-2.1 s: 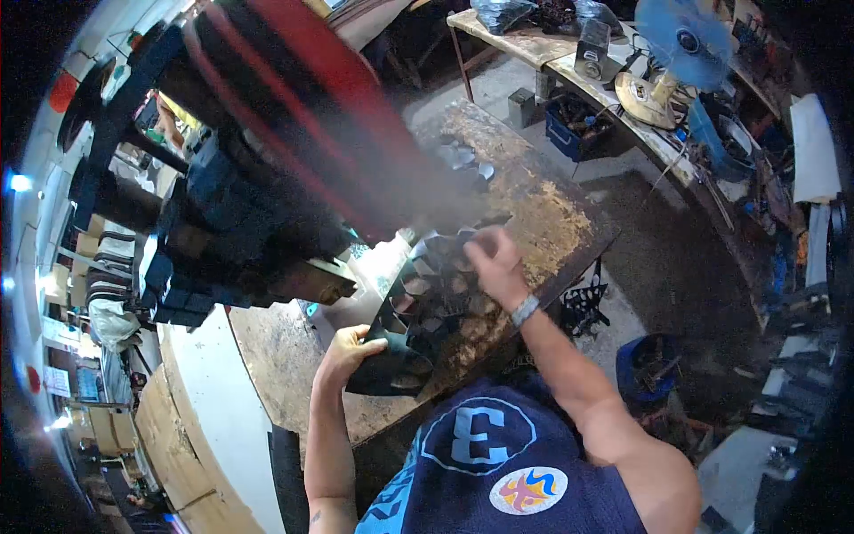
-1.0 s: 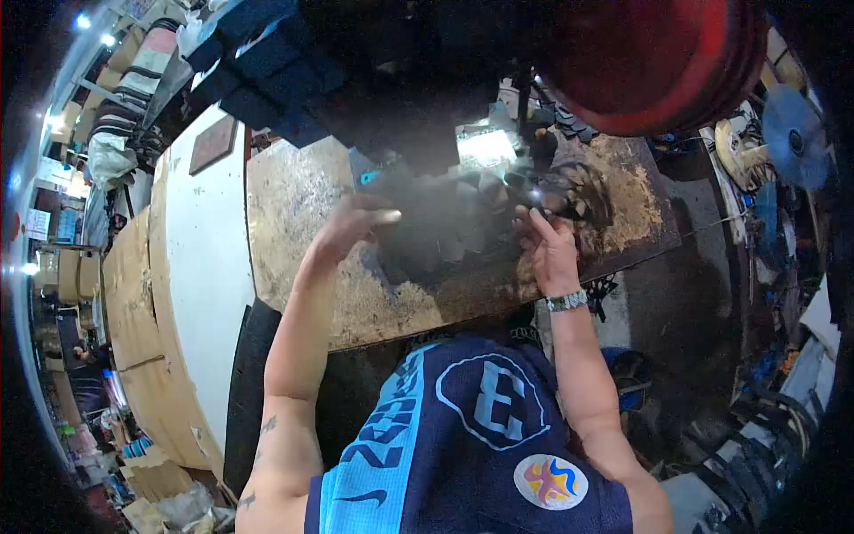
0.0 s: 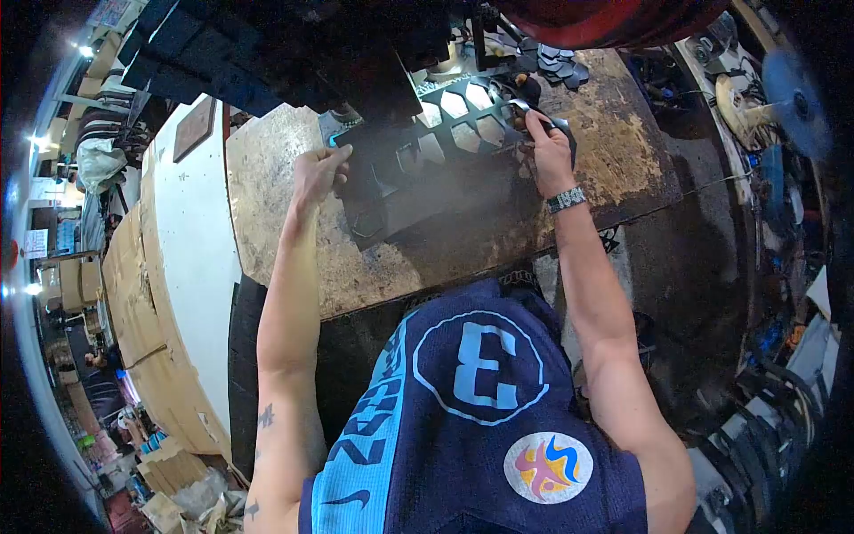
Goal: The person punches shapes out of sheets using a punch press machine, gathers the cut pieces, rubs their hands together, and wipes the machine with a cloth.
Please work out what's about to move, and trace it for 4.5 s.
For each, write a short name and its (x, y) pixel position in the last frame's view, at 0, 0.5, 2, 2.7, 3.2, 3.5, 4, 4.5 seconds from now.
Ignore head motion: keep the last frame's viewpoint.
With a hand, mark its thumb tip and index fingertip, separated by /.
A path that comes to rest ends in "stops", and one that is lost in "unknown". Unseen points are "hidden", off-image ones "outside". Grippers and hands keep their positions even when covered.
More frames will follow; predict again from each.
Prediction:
black punched sheet with cut-out holes: (447, 160) (435, 164) (430, 161) (425, 168) (431, 175) (436, 187) (471, 180) (508, 175)
left hand: (348, 148)/(345, 164) (349, 146)/(347, 159) (350, 148)/(347, 160) (350, 146)/(349, 161) (366, 181)/(362, 189) (386, 204)/(392, 193) (418, 206)/(435, 186) (431, 224)/(437, 212)
right hand: (529, 116)/(519, 121) (530, 123)/(521, 124) (495, 126)/(502, 106) (510, 54)/(496, 72) (464, 156)/(470, 140) (441, 196)/(445, 167) (468, 172)/(469, 162) (574, 75)/(571, 97)

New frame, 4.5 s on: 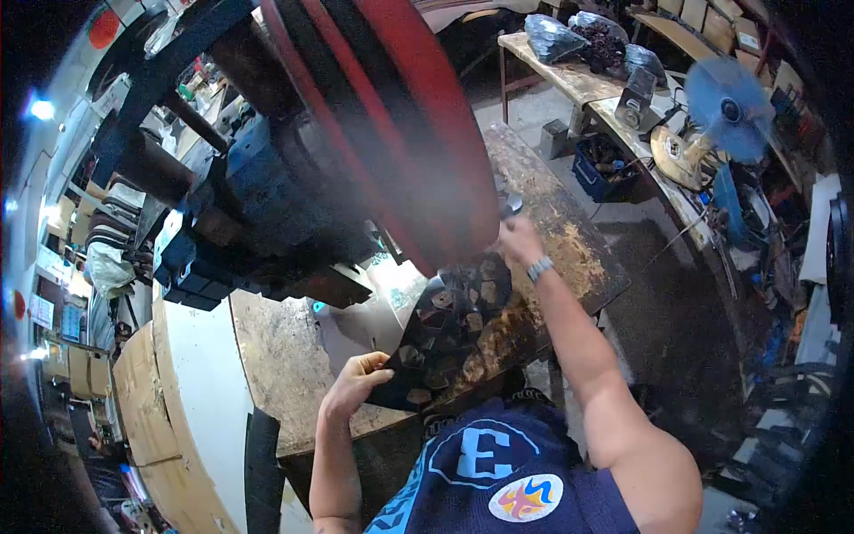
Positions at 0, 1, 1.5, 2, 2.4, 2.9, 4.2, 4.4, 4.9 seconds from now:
black punched sheet with cut-out holes: (447, 327) (450, 318) (468, 344) (399, 321) (410, 310) (411, 318) (393, 322) (399, 318) (393, 328)
left hand: (391, 375)/(396, 365) (402, 394)/(408, 364) (439, 394)/(462, 351) (340, 310)/(339, 308) (334, 300)/(335, 307) (337, 307)/(337, 311) (374, 345)/(352, 337) (373, 345)/(354, 340) (360, 324)/(353, 326)
right hand: (496, 219)/(499, 238) (502, 192)/(508, 198) (573, 329)/(527, 318) (460, 284)/(454, 288) (462, 283)/(464, 288) (466, 282)/(463, 290) (418, 245)/(420, 253) (426, 257)/(417, 276) (397, 312)/(396, 288)

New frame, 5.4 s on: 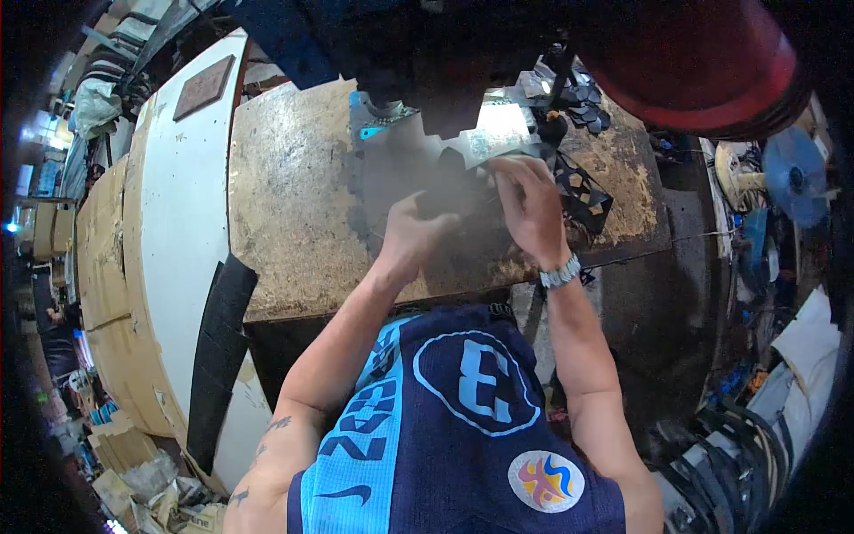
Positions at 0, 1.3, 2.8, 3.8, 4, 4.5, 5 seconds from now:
black punched sheet with cut-out holes: (491, 200) (523, 221) (499, 180) (494, 176) (494, 175) (494, 174) (487, 177)
left hand: (463, 214)/(455, 207) (468, 230)/(465, 209) (456, 198)/(444, 178) stops
right hand: (496, 177)/(496, 159) (571, 217)/(552, 209) (562, 167)/(557, 168) (557, 163)/(552, 165) (566, 161)/(553, 167) (579, 119)/(561, 110) (553, 122)/(533, 138)

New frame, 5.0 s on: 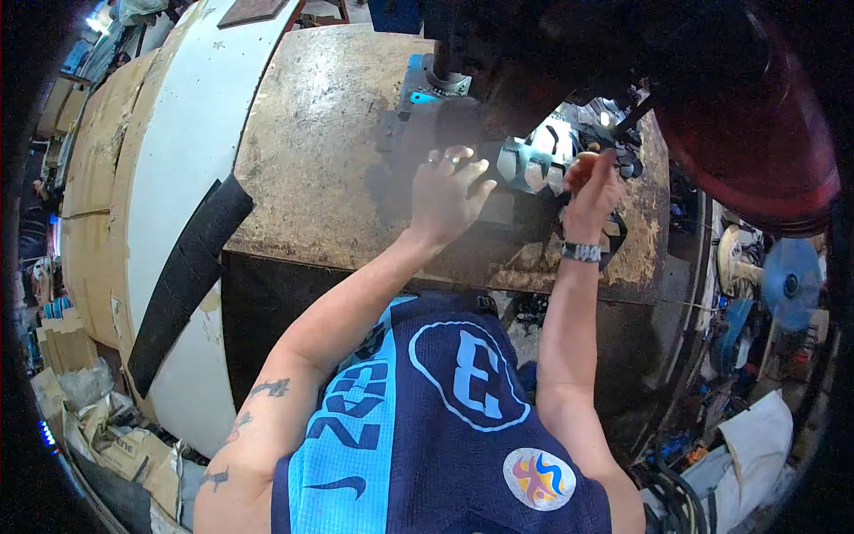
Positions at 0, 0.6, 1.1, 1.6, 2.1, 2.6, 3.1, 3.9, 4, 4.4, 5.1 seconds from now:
black punched sheet with cut-out holes: (527, 180) (523, 203) (553, 234) (530, 245) (598, 271) (561, 440) (588, 345) hidden hidden hidden hidden
small dark cloth: hidden hidden hidden hidden hidden hidden hidden hidden hidden (585, 170) (688, 313)
left hand: (489, 185)/(484, 165) (479, 191)/(463, 184) (473, 242)/(464, 232) (460, 258)/(450, 254) (571, 334)/(568, 318) (538, 443)/(543, 440) (546, 370)/(548, 359) (414, 335)/(408, 324) (397, 335)/(390, 328) (417, 387)/(414, 388) (489, 299)/(480, 301)
right hand: (607, 153)/(581, 161) (517, 205)/(530, 197) (487, 137)/(532, 130) (559, 154)/(573, 156) (639, 239)/(626, 261) (612, 454)/(613, 432) (614, 374)/(613, 367) (626, 162)/(629, 148) (598, 140)/(600, 127) (581, 183)/(582, 173) (693, 324)/(693, 310)

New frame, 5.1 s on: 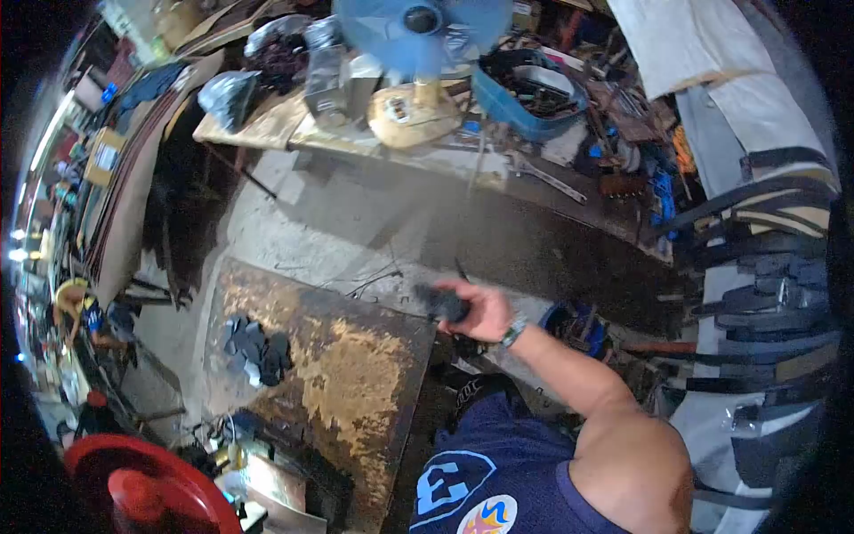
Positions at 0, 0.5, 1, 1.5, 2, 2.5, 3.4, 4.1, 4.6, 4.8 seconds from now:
pile of black cut pieces: (258, 350) (258, 350) (247, 349) (232, 343) stops
left hand: (414, 473)/(417, 475) (408, 498)/(408, 496) (294, 372)/(260, 377) (261, 359)/(237, 363) (295, 363)/(260, 378) (393, 493)/(381, 482) outside outside outside outside
right hand: (461, 290)/(442, 285) (521, 157)/(527, 143) (288, 351)/(268, 324) (257, 340)/(238, 326) (259, 319)/(233, 302) (295, 333)/(282, 310) outside outside outside outside

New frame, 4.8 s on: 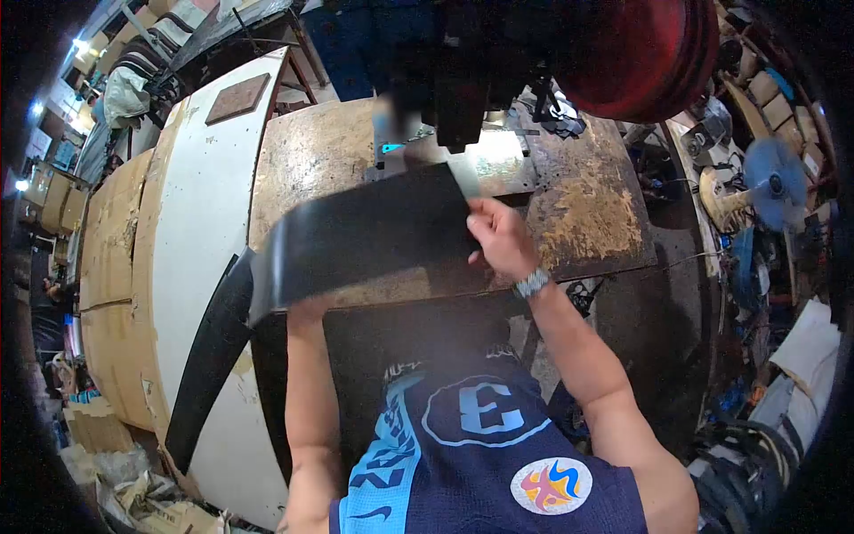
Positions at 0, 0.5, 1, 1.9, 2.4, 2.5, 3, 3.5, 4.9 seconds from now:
plain black sheet strip: (367, 234) (394, 207) (396, 216) (205, 337) (222, 317) (222, 317) (222, 317) (222, 317) hidden
left hand: (309, 250)/(302, 213) (338, 253)/(341, 249) (377, 200)/(365, 194) (184, 354)/(170, 345) (321, 341)/(326, 325) (355, 341)/(363, 324) (483, 395)/(484, 382) (574, 385)/(571, 372) (715, 249)/(711, 247)
right hand: (471, 218)/(464, 205) (484, 197)/(483, 190) (491, 207)/(499, 197) (265, 302)/(260, 290) (413, 320)/(416, 329) (448, 335)/(453, 347) (537, 437)/(529, 435) (551, 417)/(550, 414) (717, 239)/(716, 237)

